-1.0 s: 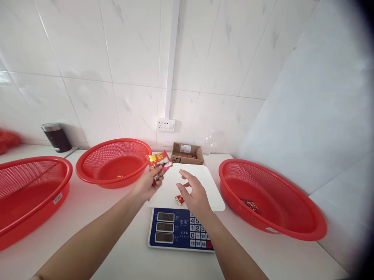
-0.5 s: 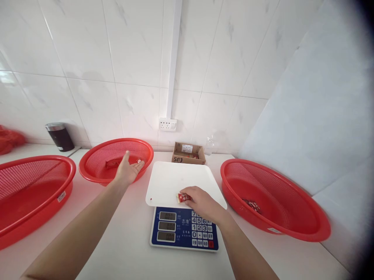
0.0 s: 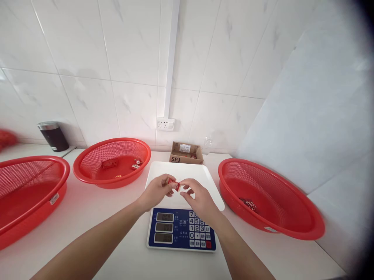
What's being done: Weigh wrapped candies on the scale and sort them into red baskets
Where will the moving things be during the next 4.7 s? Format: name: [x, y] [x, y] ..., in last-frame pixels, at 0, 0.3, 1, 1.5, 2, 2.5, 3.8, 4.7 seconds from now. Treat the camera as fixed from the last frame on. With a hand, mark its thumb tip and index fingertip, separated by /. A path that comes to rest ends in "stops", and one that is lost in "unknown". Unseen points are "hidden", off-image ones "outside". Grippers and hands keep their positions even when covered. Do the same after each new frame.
small red and white candy: [175, 185] [131, 157] hidden hidden hidden hidden hidden hidden
red plastic basket: [269, 198] [269, 198] [269, 198] [269, 198] [269, 198] [269, 198] [218, 149] hidden
red and black wrapped candy: hidden hidden hidden hidden hidden hidden [199, 176] [187, 193]
red and black wrapped candy: hidden hidden hidden hidden [226, 169] [184, 180] stops
small red wrapped candy: hidden hidden hidden hidden [226, 182] [202, 200] stops
maroon snack packet: hidden hidden hidden hidden hidden hidden [209, 167] [193, 181]
red candy with white label: hidden hidden hidden hidden hidden hidden [192, 168] [174, 172]
left hand: [177, 181]/[176, 181] [138, 157]/[135, 148] unknown
right hand: [183, 192]/[179, 187] [205, 193]/[201, 186] [242, 201]/[236, 189] [238, 198]/[239, 205] [227, 175]/[223, 172] [312, 216]/[337, 219] [246, 188]/[250, 200] unknown

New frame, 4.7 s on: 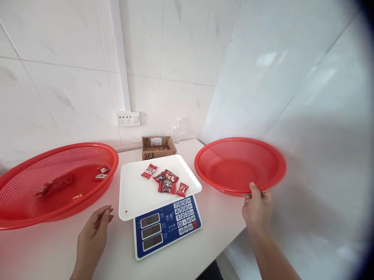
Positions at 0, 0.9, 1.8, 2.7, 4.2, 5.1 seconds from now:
red and black wrapped candy: [167, 187] [167, 187] [167, 187] [167, 187] [166, 188] [179, 206]
small red wrapped candy: [182, 189] [183, 190] hidden [178, 179] stops
red candy with white label: [149, 171] [149, 171] [154, 175] [157, 174] stops
left hand: [109, 211]/[109, 208] [109, 210]/[110, 207] [111, 210]/[112, 207] [113, 209]/[114, 207] [172, 190]/[172, 185] [184, 210]/[179, 205]

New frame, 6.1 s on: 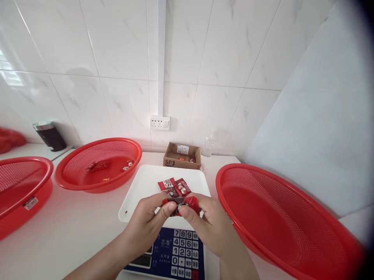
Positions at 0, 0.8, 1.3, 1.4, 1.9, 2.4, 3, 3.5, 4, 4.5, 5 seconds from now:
red and black wrapped candy: [181, 205] [198, 182] [202, 190] [202, 203] [197, 226] [200, 235] [194, 233] [194, 249] [195, 249] [189, 237] [190, 237]
red and black wrapped candy: [171, 192] [171, 201] [166, 192] [168, 194] [181, 210] [185, 218] [182, 215] [185, 219] [188, 219] [189, 211] [188, 210]
left hand: [175, 199]/[173, 215] [169, 202]/[170, 202] [169, 196]/[169, 193] [170, 198]/[168, 191] [182, 217]/[177, 217] [180, 215]/[181, 239] [178, 210]/[183, 222] [179, 201]/[169, 222] [176, 197]/[175, 223] [185, 205]/[191, 208] [186, 198]/[194, 207]
right hand: [180, 205]/[182, 216] [197, 183]/[195, 184] [209, 180]/[204, 188] [203, 186]/[204, 200] [192, 200]/[205, 220] [195, 204]/[207, 226] [192, 208]/[205, 230] [184, 229]/[201, 241] [191, 230]/[193, 245] [190, 230]/[189, 228] [195, 222]/[187, 233]

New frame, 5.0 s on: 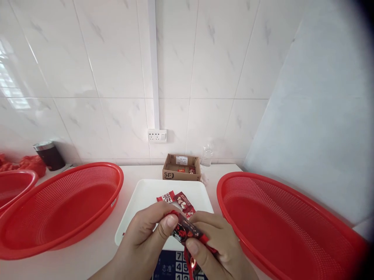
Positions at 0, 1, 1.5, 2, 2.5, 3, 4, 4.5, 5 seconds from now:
red and black wrapped candy: [191, 261] [192, 240] [186, 224] hidden hidden hidden hidden hidden hidden
red and black wrapped candy: [184, 229] [177, 220] [165, 205] [171, 221] [148, 205] [151, 212] [157, 211] [165, 201] [164, 200]
small red wrapped candy: [188, 217] [188, 217] [188, 217] [188, 217] [188, 217] [190, 213] [193, 212] [195, 215] [196, 215]
maroon snack packet: [183, 203] [183, 203] [183, 203] [183, 203] [183, 203] [181, 201] [177, 204] [173, 215] [168, 215]
left hand: [179, 215]/[189, 225] [179, 217]/[183, 214] [162, 204]/[160, 194] unknown
right hand: [190, 242]/[184, 256] [186, 216]/[191, 235] [182, 233]/[178, 216] [180, 212]/[179, 221] [195, 205]/[191, 203] [192, 216]/[182, 207] [187, 213]/[182, 209] [179, 218]/[184, 216] [183, 211]/[191, 226]

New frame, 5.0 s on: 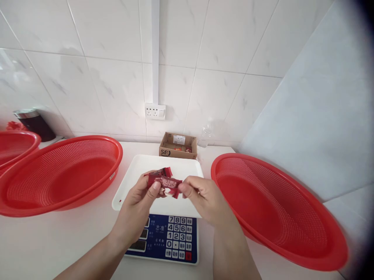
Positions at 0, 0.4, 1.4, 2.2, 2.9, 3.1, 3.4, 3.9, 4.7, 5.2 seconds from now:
red and black wrapped candy: [160, 173] [148, 176] [154, 175] [168, 184] [173, 188] [173, 190] [177, 190] [176, 186] stops
small red wrapped candy: [191, 187] [190, 188] [186, 175] [189, 183] [190, 184] [184, 181] [186, 181] [190, 175] [201, 180] [207, 171]
maroon snack packet: [166, 186] [148, 180] [160, 193] stops
red candy with white label: [164, 172] [164, 172] [164, 172] [164, 172] [164, 172] [164, 172] [164, 172] [164, 172] [164, 172] [178, 172]
red and black wrapped candy: hidden hidden [152, 166] [157, 169] [157, 179] [158, 178] [159, 177] [149, 175] [197, 170] [199, 181]
left hand: [157, 181]/[164, 175] [143, 172]/[150, 171] [159, 178]/[160, 173] [163, 181]/[162, 175] [167, 189]/[170, 192] [164, 189]/[169, 193] [167, 189]/[166, 191] [148, 177]/[144, 162] [164, 176]/[167, 173] [174, 173]/[176, 168]
right hand: [180, 183]/[186, 196] [191, 189]/[185, 179] [186, 178]/[178, 174] [176, 181]/[181, 191] [182, 187]/[186, 196] [180, 192]/[181, 195] [185, 188]/[182, 195] [186, 176]/[187, 186] [205, 167]/[202, 180] [204, 173]/[215, 188]

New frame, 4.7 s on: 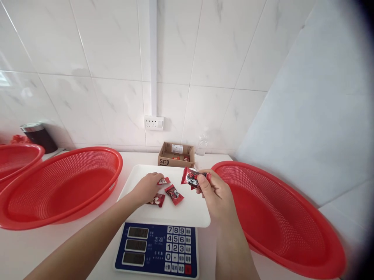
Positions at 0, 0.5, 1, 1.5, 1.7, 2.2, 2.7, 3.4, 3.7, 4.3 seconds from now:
small red wrapped candy: [196, 187] [201, 178] hidden hidden hidden hidden hidden hidden [184, 184] [178, 183]
maroon snack packet: [157, 200] [157, 200] [157, 200] [157, 200] [157, 200] [157, 200] [157, 200] [157, 200] [148, 205] hidden
red candy with white label: [163, 181] [175, 179] [178, 197] [179, 199] [175, 197] [178, 199] [180, 211] [162, 184] [148, 193] hidden
red and black wrapped candy: [192, 178] [195, 188] [185, 214] [186, 214] [184, 211] [182, 223] [180, 238] [180, 186] [169, 180] [169, 180]
left hand: [162, 184]/[166, 181] [170, 181]/[173, 176] [173, 200]/[179, 192] [179, 207]/[184, 196] [169, 201]/[176, 189] [171, 210]/[181, 190] [171, 201]/[177, 191] [157, 180]/[161, 179] [156, 195]/[156, 182] [160, 193]/[161, 191]
right hand: [199, 175]/[197, 187] [197, 180]/[209, 195] [191, 202]/[198, 209] [188, 199]/[203, 211] [188, 199]/[201, 209] [187, 205]/[194, 213] [182, 217]/[189, 228] [182, 179]/[190, 192] [178, 188]/[176, 182] [190, 213]/[188, 205]

